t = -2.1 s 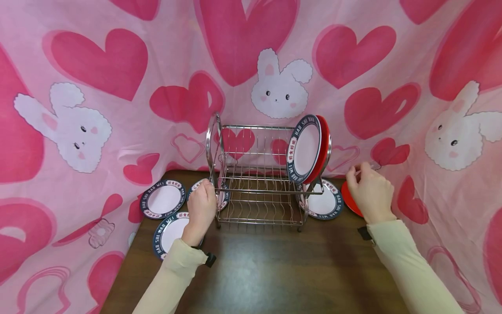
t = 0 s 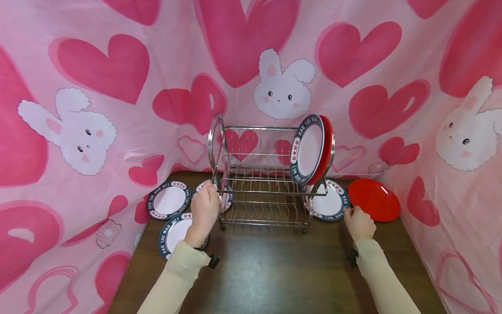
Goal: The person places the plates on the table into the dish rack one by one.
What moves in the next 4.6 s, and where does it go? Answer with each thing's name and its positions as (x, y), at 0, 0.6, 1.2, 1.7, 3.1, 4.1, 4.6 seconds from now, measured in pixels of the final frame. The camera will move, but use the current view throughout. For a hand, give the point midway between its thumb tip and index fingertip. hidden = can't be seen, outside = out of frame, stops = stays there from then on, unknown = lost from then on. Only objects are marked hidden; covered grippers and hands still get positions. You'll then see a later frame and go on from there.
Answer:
white plate with dark blue lettered rim: (328, 201) (328, 201) (328, 200) (328, 201) (338, 206) (353, 201) (361, 196)
right hand: (353, 216) (348, 220) (342, 219) (343, 219) (358, 222) (380, 220) (392, 216)

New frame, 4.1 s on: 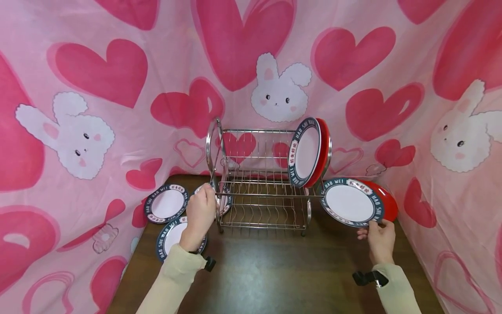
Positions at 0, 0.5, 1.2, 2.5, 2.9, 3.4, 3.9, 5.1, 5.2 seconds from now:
white plate with dark blue lettered rim: (351, 202) (358, 198) (373, 188) (382, 165) (382, 156) (373, 138) (350, 127) (311, 132) (310, 133)
right hand: (378, 221) (389, 218) (410, 208) (419, 184) (427, 174) (418, 155) (399, 138) (344, 121) (341, 123)

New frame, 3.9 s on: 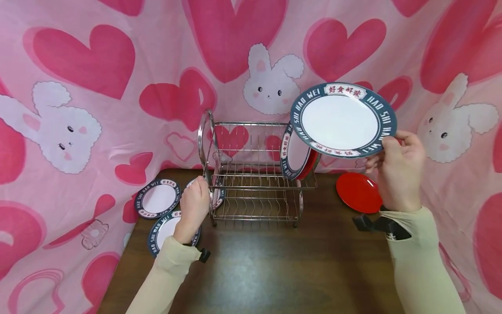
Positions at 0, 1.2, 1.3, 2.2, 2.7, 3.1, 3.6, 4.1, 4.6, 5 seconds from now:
white plate with dark blue lettered rim: (342, 120) (304, 125) (302, 126) (292, 139) (287, 142) (286, 140) (286, 140) (285, 144) stops
right hand: (389, 131) (336, 114) (333, 116) (310, 126) (304, 129) (301, 128) (299, 127) stops

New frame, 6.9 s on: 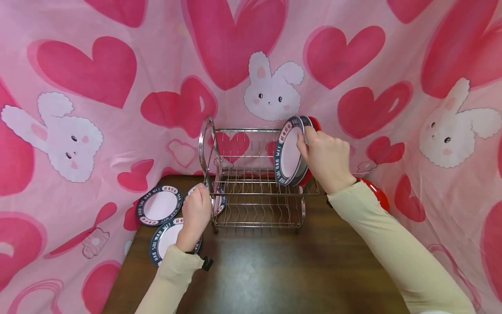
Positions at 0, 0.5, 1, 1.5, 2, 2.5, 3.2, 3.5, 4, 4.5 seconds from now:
red plate: (376, 194) (376, 194) (376, 194) (376, 194) (376, 194) (376, 194) (376, 194) (376, 194) (361, 196) (360, 195)
right hand: (307, 135) (322, 150) (343, 169) (356, 183) (365, 201) (370, 211) (375, 219) (373, 221) (367, 225) (365, 220)

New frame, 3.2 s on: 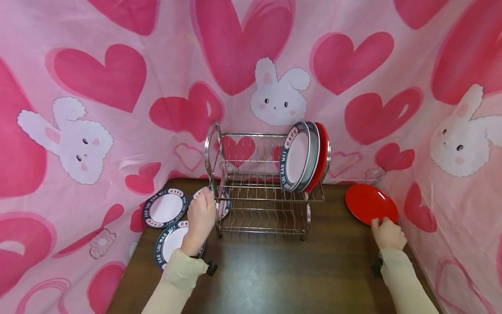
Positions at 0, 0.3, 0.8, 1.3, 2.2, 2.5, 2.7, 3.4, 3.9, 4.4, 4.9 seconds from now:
red plate: (371, 204) (371, 204) (369, 204) (368, 204) (367, 208) (367, 210) (368, 212) (369, 212) (368, 204) (364, 199) (363, 192)
right hand: (383, 227) (381, 230) (375, 233) (373, 228) (378, 232) (381, 234) (384, 237) (390, 236) (394, 231) (394, 224) (400, 216)

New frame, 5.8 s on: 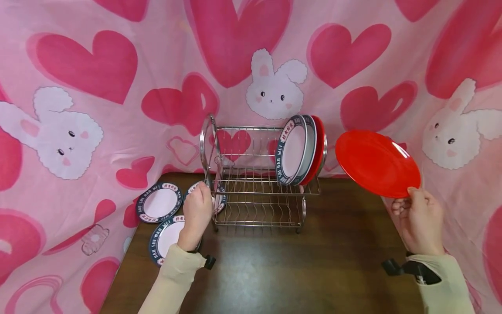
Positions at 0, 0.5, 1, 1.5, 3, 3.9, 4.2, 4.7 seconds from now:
red plate: (378, 164) (377, 147) (368, 129) (347, 116) (289, 129) (283, 149) stops
right hand: (410, 189) (412, 170) (406, 150) (385, 128) (313, 116) (297, 129) (294, 132) (291, 129)

